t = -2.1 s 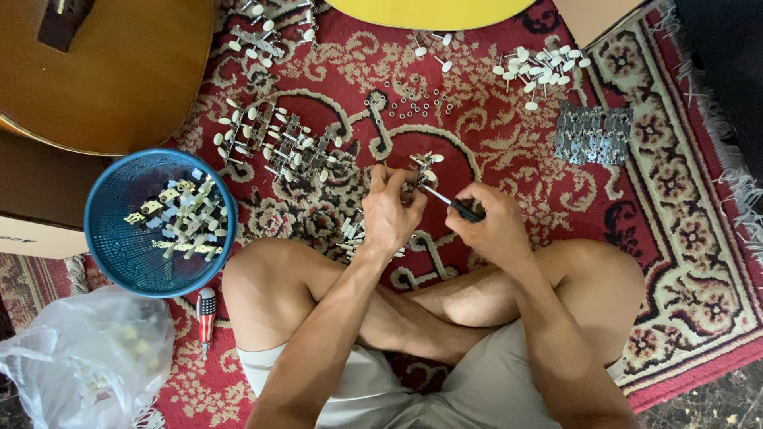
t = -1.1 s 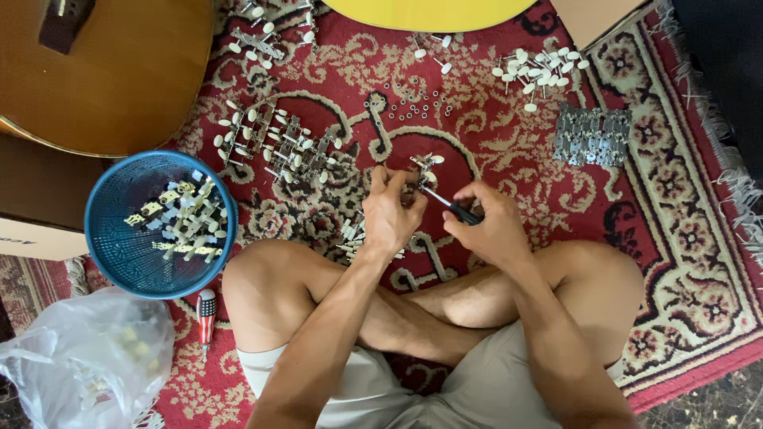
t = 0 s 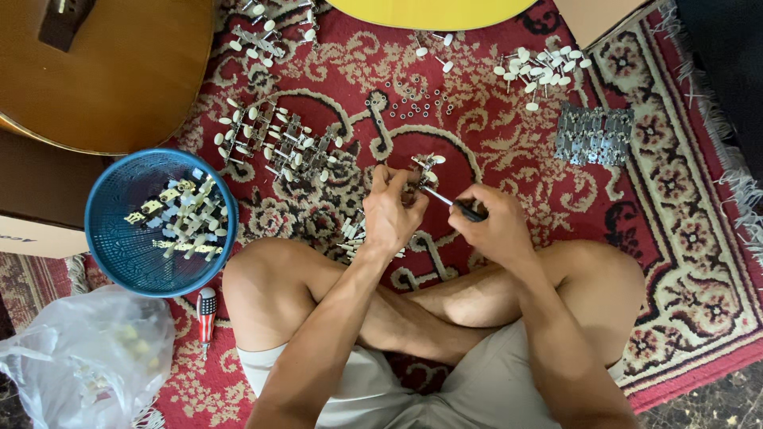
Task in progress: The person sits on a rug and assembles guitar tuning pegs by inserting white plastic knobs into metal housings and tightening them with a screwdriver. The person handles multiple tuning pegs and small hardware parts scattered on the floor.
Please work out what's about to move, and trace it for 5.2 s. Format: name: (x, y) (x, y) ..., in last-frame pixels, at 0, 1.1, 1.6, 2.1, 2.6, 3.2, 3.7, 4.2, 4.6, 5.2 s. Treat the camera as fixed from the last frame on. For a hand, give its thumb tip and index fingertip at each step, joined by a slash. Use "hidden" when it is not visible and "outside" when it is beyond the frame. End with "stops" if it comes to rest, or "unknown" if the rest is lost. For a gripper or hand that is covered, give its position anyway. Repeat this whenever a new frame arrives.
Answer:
black-handled screwdriver: (453, 204) (453, 204) (442, 203) (439, 197) (441, 204) (433, 198) (434, 201) (435, 203) (439, 210) (437, 209)
left hand: (417, 197)/(419, 184) (416, 199)/(412, 174) (416, 190)/(418, 174) (415, 180)/(424, 164) (417, 182)/(426, 171) (404, 177)/(414, 152) (408, 182)/(418, 161) (410, 188)/(420, 168) stops
right hand: (453, 210)/(461, 203) (450, 212)/(454, 200) (441, 209)/(432, 193) (439, 205)/(430, 186) (440, 201)/(432, 197) (432, 205)/(422, 185) (433, 209)/(425, 192) (432, 210)/(431, 203) (432, 206)/(440, 218) (434, 211)/(429, 203)

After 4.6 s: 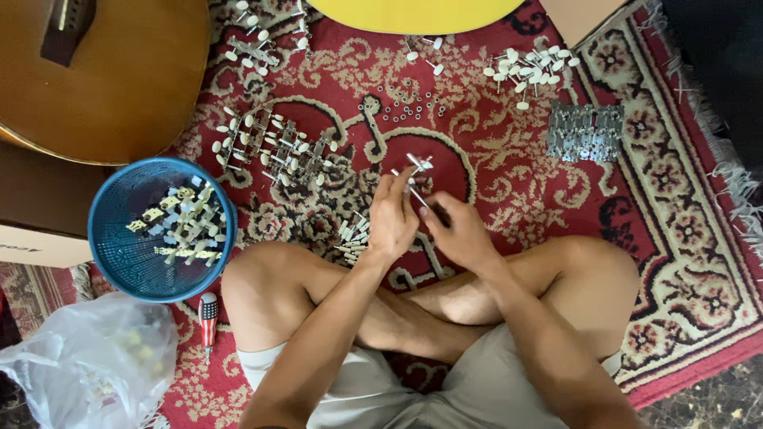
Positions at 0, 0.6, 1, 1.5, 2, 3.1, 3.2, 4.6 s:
right hand: (424, 205)/(432, 217) (426, 210)/(421, 203) (426, 217)/(422, 212) (427, 208)/(420, 204) (426, 213)/(422, 210) (425, 212)/(418, 203) (422, 212)/(415, 204) (431, 209)/(425, 203)

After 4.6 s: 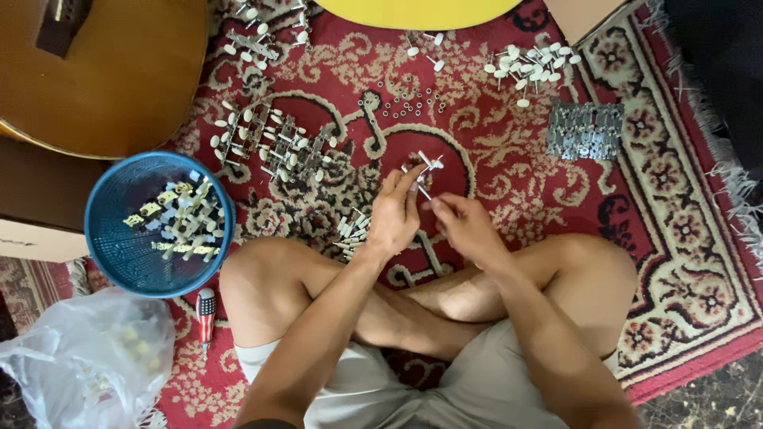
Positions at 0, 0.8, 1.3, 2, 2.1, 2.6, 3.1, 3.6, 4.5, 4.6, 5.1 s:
black-handled screwdriver: (435, 205) (445, 221) (460, 194) stops
metal tuner plate with white knobs: (423, 174) (433, 181) (390, 161) (393, 162) (395, 161) (391, 154) (401, 162) (410, 160) (419, 166) (421, 163) (304, 126)
white tuning knob with metal shaft: (523, 100) (523, 100) (523, 100) (523, 100) (523, 100) (499, 132) (467, 176) (444, 182) (435, 180) (437, 178) (333, 127)
left hand: (415, 189)/(428, 170) (421, 192)/(437, 174) (389, 167)/(392, 156) (394, 166)/(400, 160) (395, 165)/(400, 158) (394, 167)/(394, 156) (402, 172)/(402, 161) (411, 171)/(408, 159) (419, 179)/(418, 166) (425, 184)/(421, 165) (334, 145)/(315, 128)
right hand: (432, 204)/(426, 199) (434, 202)/(423, 207) (449, 193)/(451, 190) (497, 136)/(501, 131) (516, 116)/(520, 112) (518, 122)/(521, 117) (459, 183)/(469, 169) (443, 189)/(446, 174) (436, 182)/(437, 175) (437, 180)/(439, 173) (433, 175)/(434, 168)

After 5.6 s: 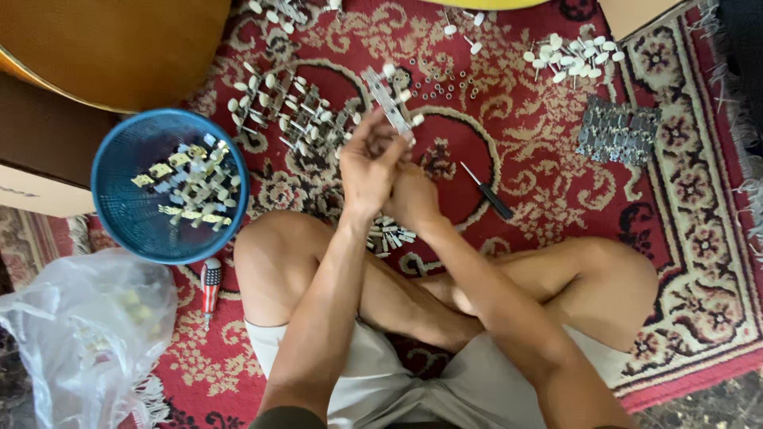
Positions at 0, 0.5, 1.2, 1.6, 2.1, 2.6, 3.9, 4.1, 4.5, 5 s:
metal tuner plate with white knobs: (389, 105) (427, 124) (457, 145) (457, 148) (460, 146) (454, 145) (409, 124) stops
white tuning knob with metal shaft: (415, 122) (449, 141) (474, 164) (475, 166) (476, 164) (468, 168) (430, 139) (429, 139) (432, 140) (431, 134)
left hand: (406, 137)/(387, 111) (437, 157)/(427, 128) (460, 178)/(457, 148) (462, 181)/(459, 153) (468, 183)/(464, 149) (460, 184)/(453, 148) (422, 155)/(406, 130) stops
right hand: (375, 192)/(381, 184) (446, 187)/(444, 171) (468, 182)/(465, 179) (467, 183)/(466, 183) (468, 182)/(468, 178) (464, 177)/(464, 170) (478, 106)/(482, 99) (465, 94)/(468, 86) (456, 93)/(454, 91) (461, 138)/(459, 136)

